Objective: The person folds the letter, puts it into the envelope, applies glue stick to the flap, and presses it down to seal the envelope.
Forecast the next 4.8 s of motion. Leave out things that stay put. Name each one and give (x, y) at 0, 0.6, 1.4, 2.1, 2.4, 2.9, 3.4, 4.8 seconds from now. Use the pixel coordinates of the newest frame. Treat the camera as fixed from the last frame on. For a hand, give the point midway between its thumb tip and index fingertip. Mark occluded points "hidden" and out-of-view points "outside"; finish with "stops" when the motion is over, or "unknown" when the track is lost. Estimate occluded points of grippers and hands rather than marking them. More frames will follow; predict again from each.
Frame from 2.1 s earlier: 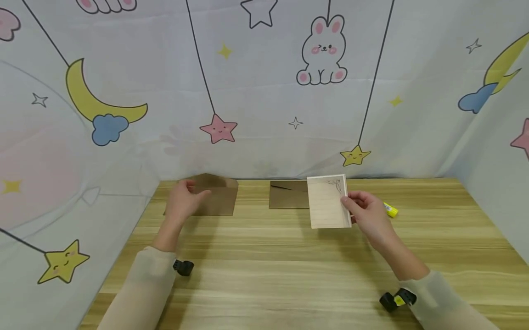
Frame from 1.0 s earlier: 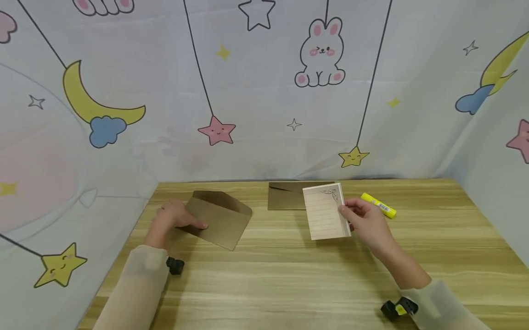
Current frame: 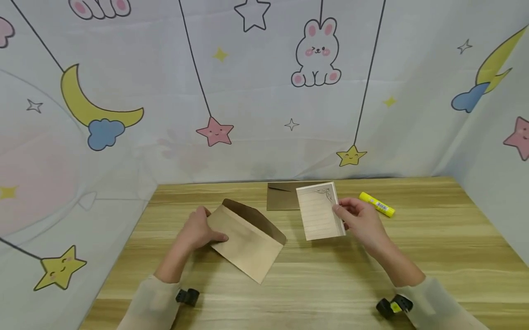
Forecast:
folded cream letter paper: (321, 211) (309, 203) (304, 202) (305, 209) (306, 210) (309, 205) (313, 200) hidden
gold envelope with open flap: (246, 240) (254, 220) (276, 217) (285, 215) (286, 215) (291, 209) (296, 201) (298, 206)
left hand: (216, 225) (223, 192) (244, 181) (250, 181) (253, 180) (263, 182) (272, 193) (275, 199)
right hand: (328, 204) (318, 201) (311, 198) (304, 203) (304, 205) (306, 202) (310, 197) (307, 197)

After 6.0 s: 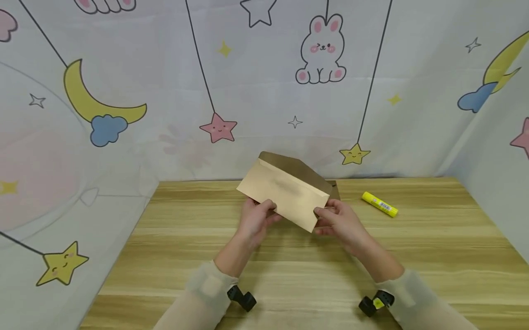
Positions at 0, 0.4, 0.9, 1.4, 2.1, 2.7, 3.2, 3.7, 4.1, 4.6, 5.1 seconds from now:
gold envelope with open flap: (286, 191) (288, 194) (297, 211) (300, 226) (303, 237) stops
left hand: (269, 199) (268, 199) (252, 203) (257, 223) (259, 230) (261, 232) (258, 211) (261, 196) stops
right hand: (310, 206) (314, 206) (326, 213) (330, 222) (334, 233) (335, 233) (345, 216) (358, 198) (363, 195) stops

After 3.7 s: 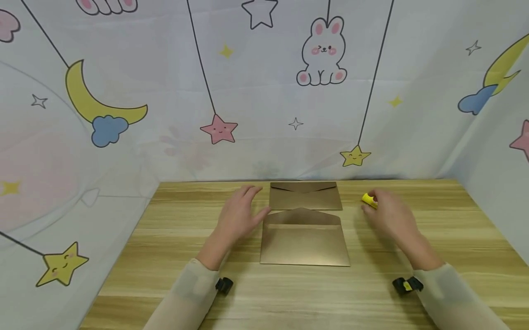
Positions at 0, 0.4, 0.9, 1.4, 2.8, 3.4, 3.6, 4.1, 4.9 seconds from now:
yellow glue stick: (374, 203) (375, 201) (375, 202) (375, 200) (303, 204) (297, 204) stops
yellow glue stick cap: (366, 198) (367, 198) (366, 197) (367, 195) (317, 194) (308, 198) (309, 199) (307, 203) (306, 204)
left hand: (262, 197) (264, 196) (263, 196) (262, 196) (298, 204) (294, 204) stops
right hand: (358, 200) (364, 197) (366, 201) (365, 199) (303, 197) (303, 195) (307, 194) (304, 200) (303, 200)

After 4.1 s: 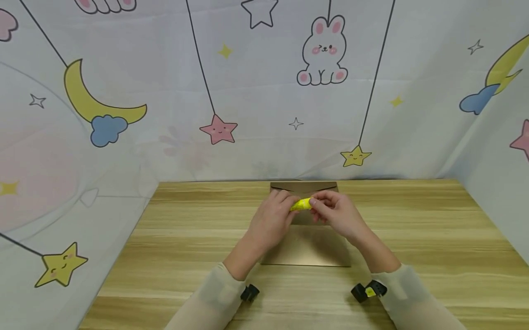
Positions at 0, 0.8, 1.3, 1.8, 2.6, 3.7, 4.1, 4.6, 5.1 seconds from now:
yellow glue stick: (296, 206) (295, 207) (295, 206) (295, 206) (297, 207) (288, 199) (282, 196) (280, 202) (279, 202)
yellow glue stick cap: (308, 204) (307, 205) (310, 202) (309, 205) (312, 206) (336, 196) (364, 191) (369, 192) (371, 196)
left hand: (294, 206) (293, 207) (292, 206) (292, 206) (291, 207) (285, 200) (279, 196) (275, 199) (274, 199)
right hand: (305, 201) (303, 201) (303, 202) (305, 201) (306, 200) (328, 192) (354, 188) (360, 190) (363, 194)

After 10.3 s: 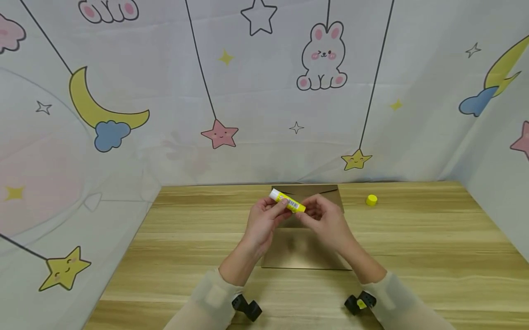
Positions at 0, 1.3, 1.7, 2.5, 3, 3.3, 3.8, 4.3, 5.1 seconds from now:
yellow glue stick: (288, 201) (288, 202) (287, 201) (288, 202) (288, 201) (288, 201) (289, 201) (291, 202) (313, 192)
right hand: (293, 210) (295, 209) (294, 207) (296, 208) (294, 211) (294, 210) (294, 206) (295, 205) (315, 195)

